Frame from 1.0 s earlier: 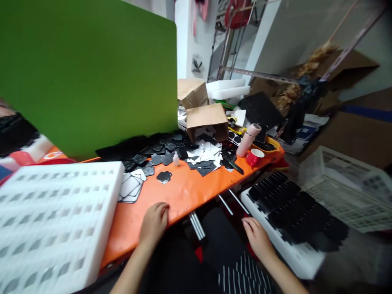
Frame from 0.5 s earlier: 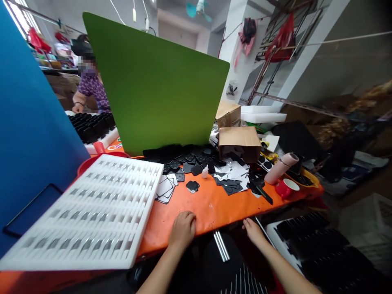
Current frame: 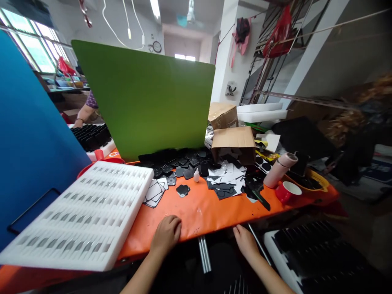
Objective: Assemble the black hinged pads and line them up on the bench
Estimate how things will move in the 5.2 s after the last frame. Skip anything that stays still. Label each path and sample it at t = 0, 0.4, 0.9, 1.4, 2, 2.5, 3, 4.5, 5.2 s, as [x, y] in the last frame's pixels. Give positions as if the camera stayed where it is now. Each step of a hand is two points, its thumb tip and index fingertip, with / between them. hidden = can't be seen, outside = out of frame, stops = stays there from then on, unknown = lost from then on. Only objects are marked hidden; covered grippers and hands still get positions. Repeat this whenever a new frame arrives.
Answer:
black hinged pad: hidden hidden [194, 167] [175, 186] [183, 209] [188, 213] [191, 218] [189, 218] [183, 219]
slim metal hand tool: hidden hidden hidden hidden [195, 201] [192, 211] [195, 221] hidden [198, 224]
left hand: [181, 222]/[184, 221] [183, 211]/[185, 209] [193, 172]/[191, 166] [172, 192]/[171, 193] [184, 220]/[185, 216] [189, 226]/[191, 213] [188, 240]/[191, 217] [186, 228]/[191, 218] [186, 219]/[187, 221]
right hand: [236, 226]/[234, 231] [234, 240]/[231, 246] unknown

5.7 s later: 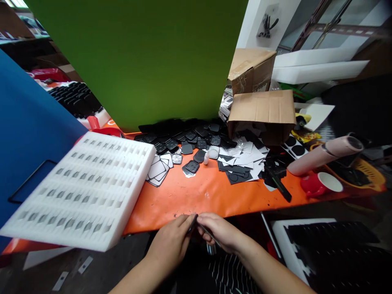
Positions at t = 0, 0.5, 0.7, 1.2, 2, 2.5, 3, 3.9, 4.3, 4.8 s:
black hinged pad: [192, 225] [192, 225] [182, 216] [185, 224] [163, 201] [160, 204] stops
black hinged pad: [195, 162] [195, 162] [195, 162] [195, 162] [195, 162] [195, 162] [186, 162] [198, 201] [199, 212] [193, 209]
slim metal hand tool: [206, 231] [205, 230] [202, 223] [201, 231] [219, 202] [226, 195] [226, 195] [201, 199] [200, 205] [200, 211]
left hand: [188, 232]/[199, 215] [191, 225]/[199, 213] [184, 210]/[187, 212] [187, 227]/[195, 216] [164, 188]/[163, 178] [184, 179]/[182, 169] [179, 165]/[178, 163] [197, 214]/[199, 191] [195, 227]/[197, 205] [196, 220]/[197, 201]
right hand: [197, 216]/[199, 228] [199, 210]/[195, 220] [199, 210]/[192, 218] [196, 216]/[193, 225] [216, 187]/[212, 192] [227, 184]/[223, 187] [227, 182]/[222, 184] [201, 202]/[199, 204] [195, 218]/[198, 222] [191, 215]/[190, 220]

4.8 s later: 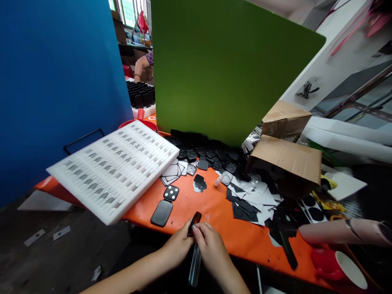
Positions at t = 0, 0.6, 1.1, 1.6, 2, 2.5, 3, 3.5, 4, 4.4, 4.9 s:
black hinged pad: [194, 225] [195, 229] [196, 222] [198, 232] [193, 224] [202, 235] [194, 225] [204, 236] [204, 233] [195, 217] [202, 228]
slim metal hand tool: [203, 228] [199, 236] [204, 229] [206, 232] [208, 234] [215, 244] [208, 242] [214, 254] [211, 263] [210, 241] [213, 237]
left hand: [195, 236]/[201, 218] [195, 240]/[200, 217] [199, 226]/[204, 220] [194, 242]/[203, 225] [198, 223]/[202, 222] [199, 240]/[213, 231] [198, 218]/[200, 216] [201, 242]/[216, 236] [205, 241]/[215, 237] [197, 208]/[197, 204] [205, 229]/[212, 225]
right hand: [195, 228]/[191, 233] [194, 233]/[195, 241] [204, 220]/[199, 227] [203, 226]/[201, 237] [210, 218]/[200, 226] [214, 225]/[209, 235] [207, 226]/[201, 234] [212, 227]/[205, 234] [211, 226]/[208, 233] [212, 222]/[203, 228] [213, 222]/[207, 225]

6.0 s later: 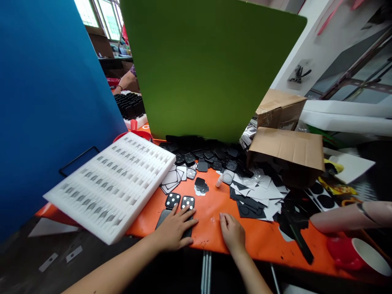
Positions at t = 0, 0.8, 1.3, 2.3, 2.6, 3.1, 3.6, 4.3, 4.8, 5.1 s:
black hinged pad: hidden [201, 172] [181, 188] [207, 232] [207, 232] [205, 230] [203, 236] [212, 241] [209, 236] [208, 239]
slim metal hand tool: hidden hidden hidden [214, 236] [210, 239] [215, 236] [220, 232] [223, 246] stops
left hand: [192, 243]/[200, 221] [199, 177]/[204, 167] [182, 169]/[184, 171] [203, 252]/[211, 225] [207, 250]/[215, 238] [204, 245]/[210, 219] [210, 230]/[211, 226] [207, 250]/[219, 235] [209, 247]/[213, 232] [206, 250]/[212, 235]
right hand: [222, 215]/[221, 221] [226, 213]/[223, 219] [233, 213]/[230, 210] [207, 243]/[210, 242] [206, 237]/[207, 242] [209, 239]/[208, 242] [225, 222]/[215, 229] [221, 230]/[217, 241] [215, 236]/[209, 243] [212, 238]/[212, 248]

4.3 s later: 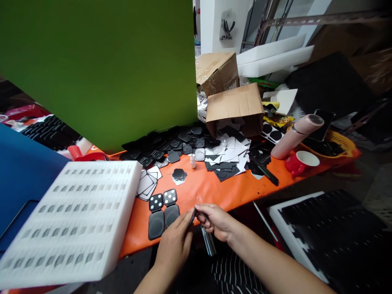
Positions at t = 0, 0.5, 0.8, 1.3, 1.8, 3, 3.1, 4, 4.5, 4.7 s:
black hinged pad: [192, 218] [190, 215] [192, 217] [185, 214] [191, 211] [188, 215] [184, 215] [191, 218] [182, 212] [182, 212]
slim metal hand tool: [203, 216] [203, 216] [202, 217] [201, 217] [196, 212] [199, 214] [202, 212] [204, 219] [197, 210] [196, 209]
left hand: [190, 228]/[197, 209] [192, 224]/[194, 209] [192, 227]/[195, 212] [188, 212]/[189, 209] [190, 217]/[194, 204] [193, 215]/[196, 210] [188, 209]/[188, 205] [191, 224]/[195, 215] [182, 205]/[182, 198] [182, 205]/[181, 196]
right hand: [197, 205]/[198, 214] [193, 213]/[192, 220] [192, 215]/[196, 223] [198, 208]/[193, 216] [195, 211]/[196, 220] [196, 202]/[194, 213] [199, 199]/[194, 209] [199, 206]/[200, 216] [190, 212]/[198, 218] [189, 210]/[198, 216]

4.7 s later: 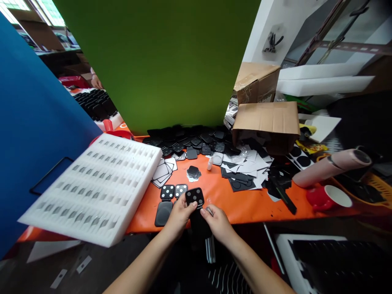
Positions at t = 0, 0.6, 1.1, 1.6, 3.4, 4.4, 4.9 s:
black hinged pad: [197, 209] [190, 201] [188, 199] [190, 198] [208, 194] stops
slim metal hand tool: [209, 211] [201, 199] [202, 197] [207, 198] [219, 195] [206, 204] [211, 212]
left hand: [199, 202]/[197, 194] [180, 209]/[184, 197] [185, 210]/[188, 194] [199, 215]/[198, 193] unknown
right hand: [203, 209]/[210, 219] [196, 198]/[200, 203] [196, 200]/[203, 197] [202, 197]/[206, 202] [216, 193]/[214, 195] [209, 206]/[206, 208] [206, 217]/[209, 216]

